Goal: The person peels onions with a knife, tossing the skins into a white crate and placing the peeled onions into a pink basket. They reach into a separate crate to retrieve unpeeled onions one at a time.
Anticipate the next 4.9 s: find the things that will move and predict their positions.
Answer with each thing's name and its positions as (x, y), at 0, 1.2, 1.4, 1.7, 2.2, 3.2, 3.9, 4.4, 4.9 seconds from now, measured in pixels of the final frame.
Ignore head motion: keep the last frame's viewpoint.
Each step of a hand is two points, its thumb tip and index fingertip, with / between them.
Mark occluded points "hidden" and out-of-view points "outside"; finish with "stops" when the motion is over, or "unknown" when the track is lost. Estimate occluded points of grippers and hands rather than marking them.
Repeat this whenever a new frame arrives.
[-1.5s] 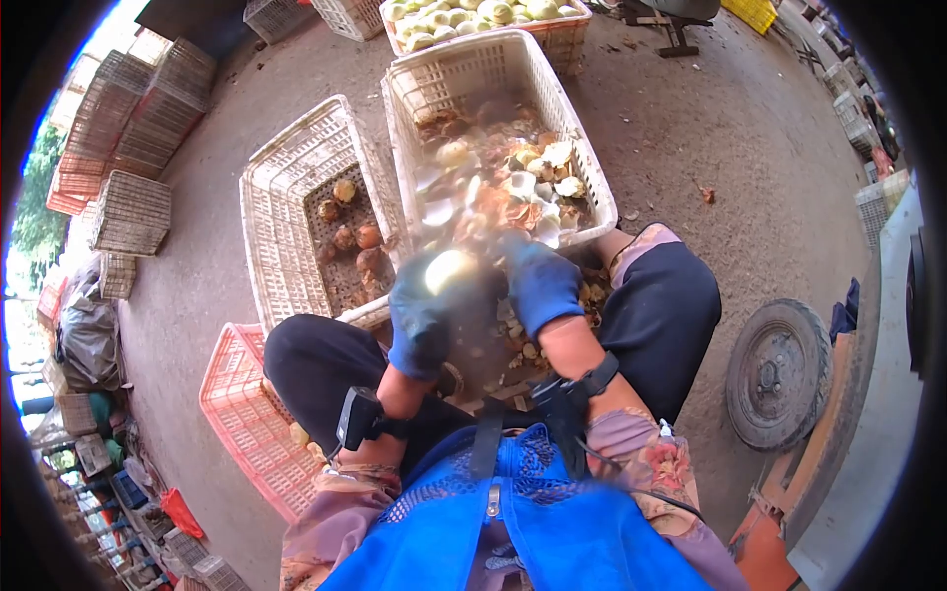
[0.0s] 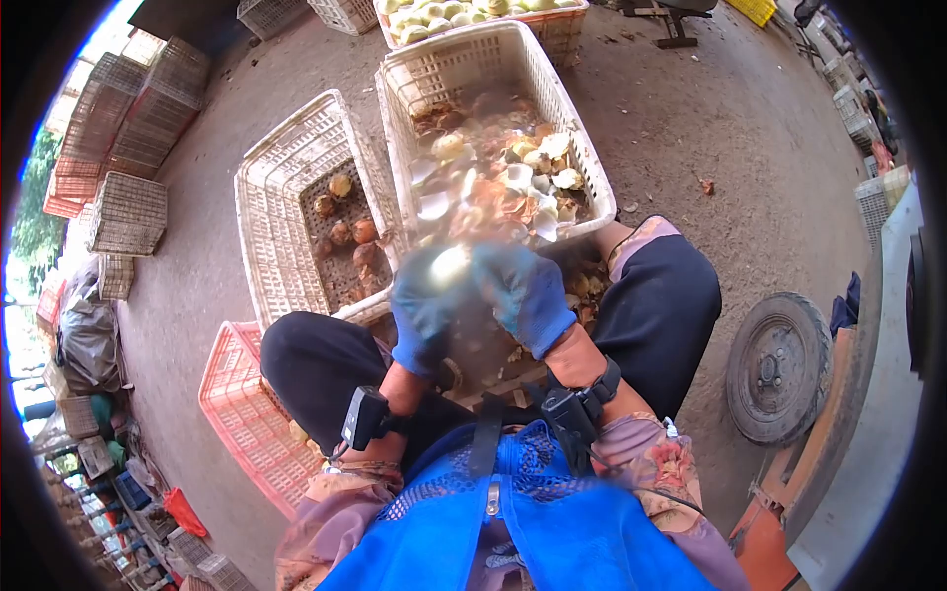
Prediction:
peeled white onion: (450, 266) (451, 267) (443, 262) (447, 264) (467, 266) (465, 294) (464, 291) (487, 281) (464, 269)
left hand: (460, 287)/(446, 254) (470, 292)/(459, 243) (465, 287)/(455, 242) (454, 282)/(447, 255) (477, 282)/(468, 250) (477, 315)/(463, 280) (463, 311)/(465, 276) (481, 302)/(480, 268) (478, 289)/(472, 262)
right hand: (480, 270)/(482, 265) (527, 239)/(524, 224) (501, 264)/(497, 253) (484, 274)/(489, 266) (487, 270)/(490, 253) (490, 294)/(491, 271) (494, 282)/(509, 269) (516, 276)/(522, 286) (496, 285)/(499, 235)

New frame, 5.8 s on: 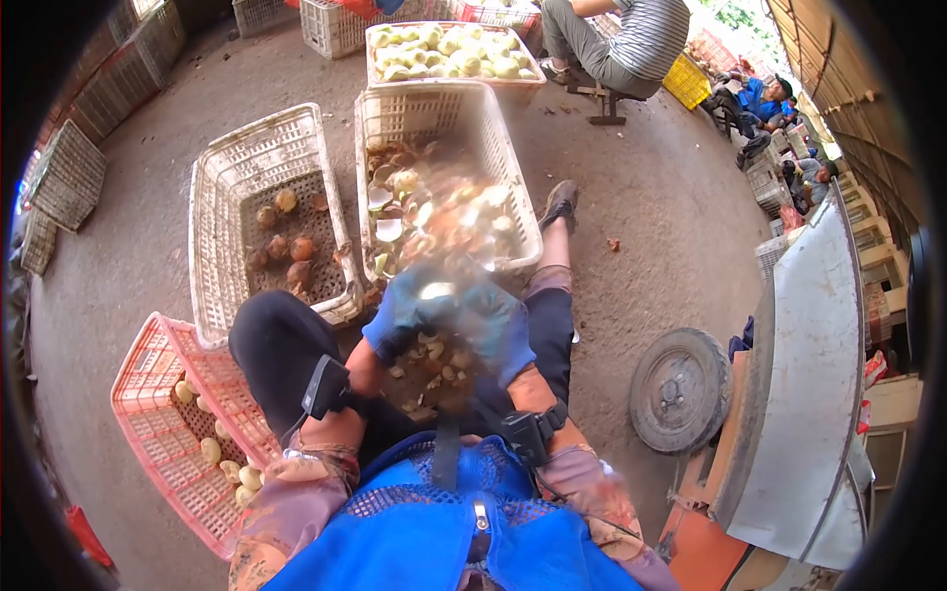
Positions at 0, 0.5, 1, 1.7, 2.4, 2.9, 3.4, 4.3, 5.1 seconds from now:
peeled white onion: (436, 293) (443, 289) (451, 293) (416, 282) (399, 269) (400, 270) (402, 271) hidden hidden
brown-skinned onion: (257, 260) (257, 260) (257, 260) (257, 260) (257, 260) (257, 260) (257, 260) (257, 260) (251, 218)
curved knife with wooden handle: hidden hidden hidden (517, 260) hidden hidden (484, 214) (481, 237) (501, 247)
left hand: (456, 302)/(448, 278) (449, 306)/(440, 278) (448, 315)/(443, 280) (416, 274)/(421, 259) (426, 280)/(421, 265) (428, 285)/(433, 271) (418, 281)/(418, 256) (159, 254)/(166, 246) (268, 264)/(259, 244)
right hand: (460, 305)/(464, 306) (471, 290)/(474, 296) (478, 285)/(480, 288) (488, 268)/(488, 265) (427, 276)/(419, 251) (434, 280)/(425, 264) (472, 227)/(475, 208) (463, 234)/(462, 226) (499, 233)/(501, 234)

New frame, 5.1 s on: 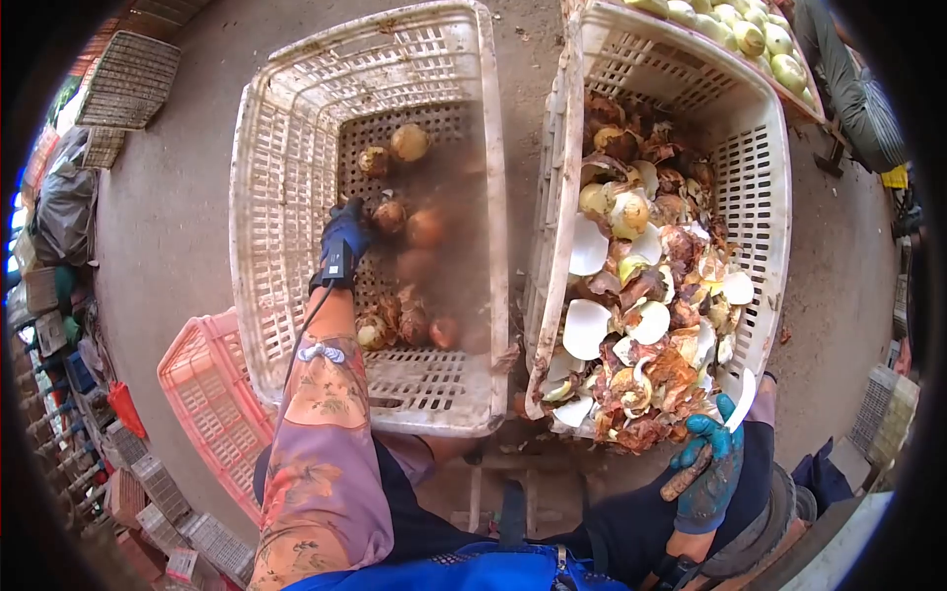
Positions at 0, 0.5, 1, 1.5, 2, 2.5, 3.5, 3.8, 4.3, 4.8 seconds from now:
brown-skinned onion: (337, 202) (322, 166) outside (571, 579) (573, 563) (584, 555) (609, 554) (625, 560) (649, 512) (663, 496)
curved knife with wooden handle: (716, 437) (705, 449) outside (588, 587) (594, 555) (609, 525) (620, 515) (639, 502) (672, 477) (705, 449)
left hand: (369, 236)/(360, 201) (286, 156)/(326, 135) (494, 560)/(579, 547) (561, 532)/(598, 528) (567, 506)/(599, 521) (572, 514)/(599, 504) (600, 517)/(618, 504) (622, 516)/(642, 512) (632, 463)/(661, 457) (663, 498)/(664, 449)
right hand: (727, 427)/(724, 399) (701, 451)/(707, 418) outside (597, 590)/(616, 583) (604, 559)/(614, 560) (609, 534)/(618, 529) (616, 523)/(628, 516) (640, 496)/(647, 484) (648, 475)/(651, 467) (687, 466)/(679, 459)

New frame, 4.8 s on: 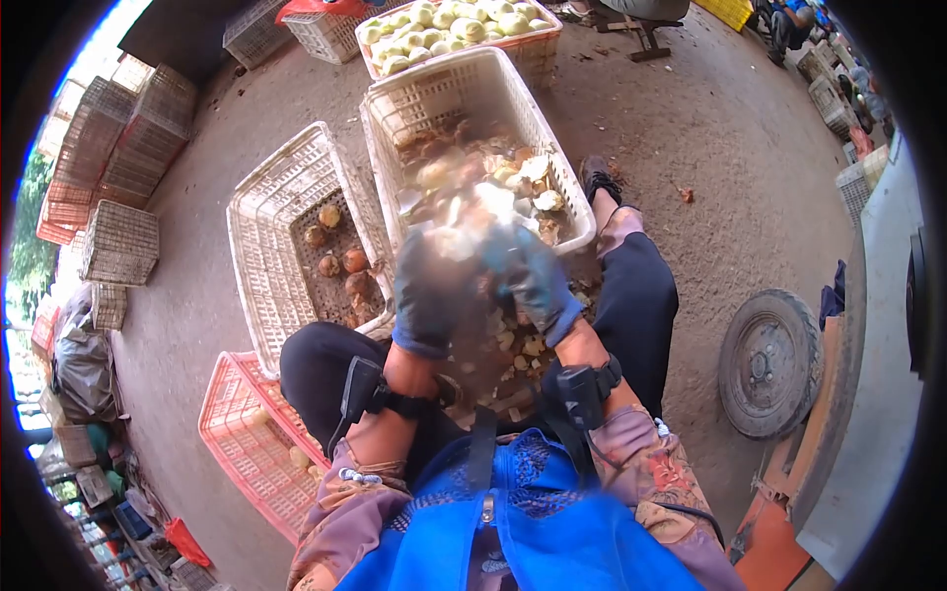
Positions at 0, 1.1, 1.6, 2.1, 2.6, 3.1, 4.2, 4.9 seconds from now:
brown-skinned onion: (451, 251) (454, 250) (430, 283) (430, 277) (432, 274) (447, 260) (432, 254) (444, 256)
left hand: (473, 264)/(465, 245) (468, 280)/(467, 247) (405, 268)/(419, 245) (402, 255)/(427, 254) (398, 259)/(419, 258) (435, 262)/(422, 252) (414, 254)/(418, 247) (430, 253)/(422, 246)
right hand: (490, 246)/(485, 247) (494, 249)/(478, 237) (455, 311)/(446, 278) (461, 316)/(466, 310) (460, 318)/(460, 310) (462, 291)/(467, 286) (453, 292)/(454, 294) (463, 286)/(469, 285)

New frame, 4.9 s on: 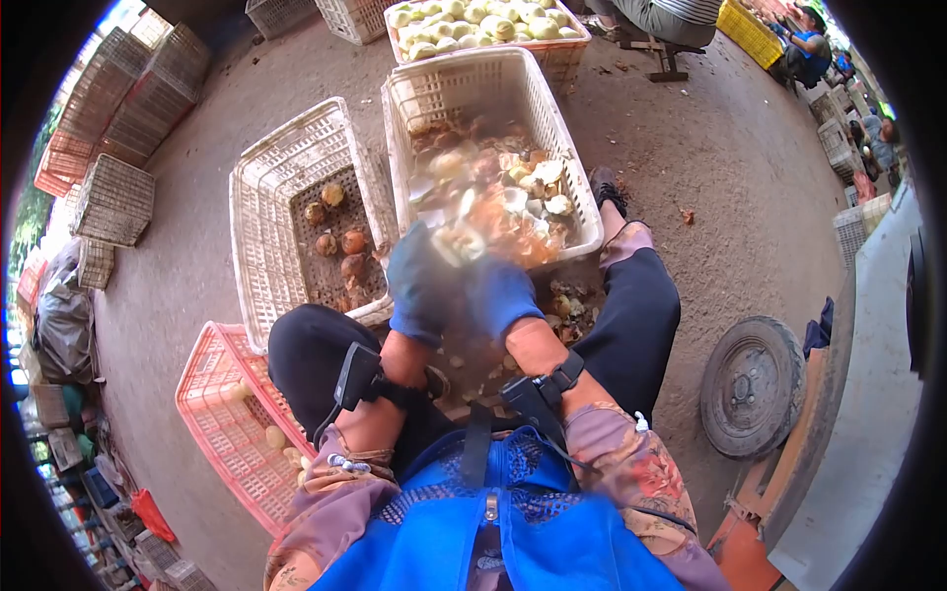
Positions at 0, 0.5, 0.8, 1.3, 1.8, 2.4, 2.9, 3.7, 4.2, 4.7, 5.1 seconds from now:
brown-skinned onion: (456, 245) (444, 249) (444, 254) (449, 256) (446, 265) (439, 277) (438, 251) (446, 279) (444, 284) (426, 281) (432, 270)
curved knife with wooden handle: hidden (499, 244) (514, 237) (497, 239) (505, 227) (514, 214) (490, 245) (510, 217) (518, 224) (526, 232) (480, 246)
left hand: (443, 241)/(434, 233) (445, 241)/(450, 230) (456, 254)/(448, 232) (445, 288)/(442, 239) (429, 287)/(428, 261) (437, 286)/(434, 255) (445, 272)/(436, 237) (454, 304)/(413, 239) (436, 306)/(430, 266) (429, 306)/(408, 251) (441, 291)/(419, 256)
right hand: (471, 277)/(476, 277) (480, 267)/(473, 275) (489, 258)/(487, 246) (476, 260)/(475, 254) (478, 296)/(472, 281) (511, 243)/(514, 231) (466, 267)/(459, 240) (494, 244)/(494, 242) (463, 278)/(463, 271) (519, 246)/(521, 236) (460, 278)/(454, 257)

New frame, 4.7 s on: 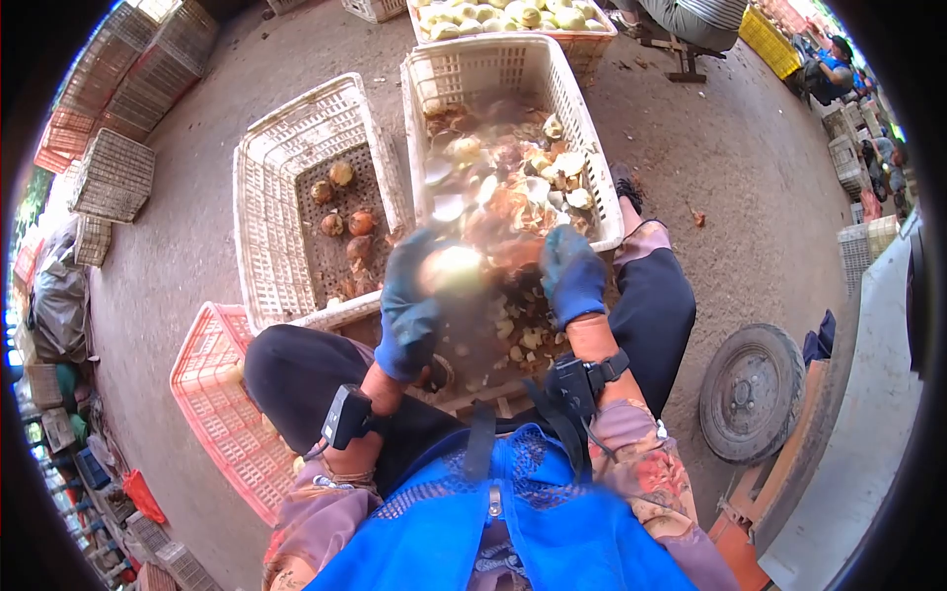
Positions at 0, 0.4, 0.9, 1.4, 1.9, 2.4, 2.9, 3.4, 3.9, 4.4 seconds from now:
curved knife with wooden handle: (552, 225) (508, 237) hidden hidden hidden hidden (529, 249) (543, 238) hidden hidden
left hand: (454, 297)/(432, 237) (464, 281)/(442, 243) (462, 284)/(448, 251) (464, 287)/(445, 251) (458, 287)/(440, 251) (453, 292)/(441, 256) (464, 290)/(445, 257) (466, 289)/(450, 242) (471, 289)/(460, 253) (473, 294)/(459, 257)
right hand: (543, 239)/(546, 229) (486, 269)/(480, 247) (501, 260)/(498, 249) (498, 253)/(502, 247) (500, 285)/(500, 266) (495, 292)/(492, 286) (511, 263)/(504, 267) (520, 257)/(514, 253) (493, 268)/(495, 247) (506, 293)/(506, 275)

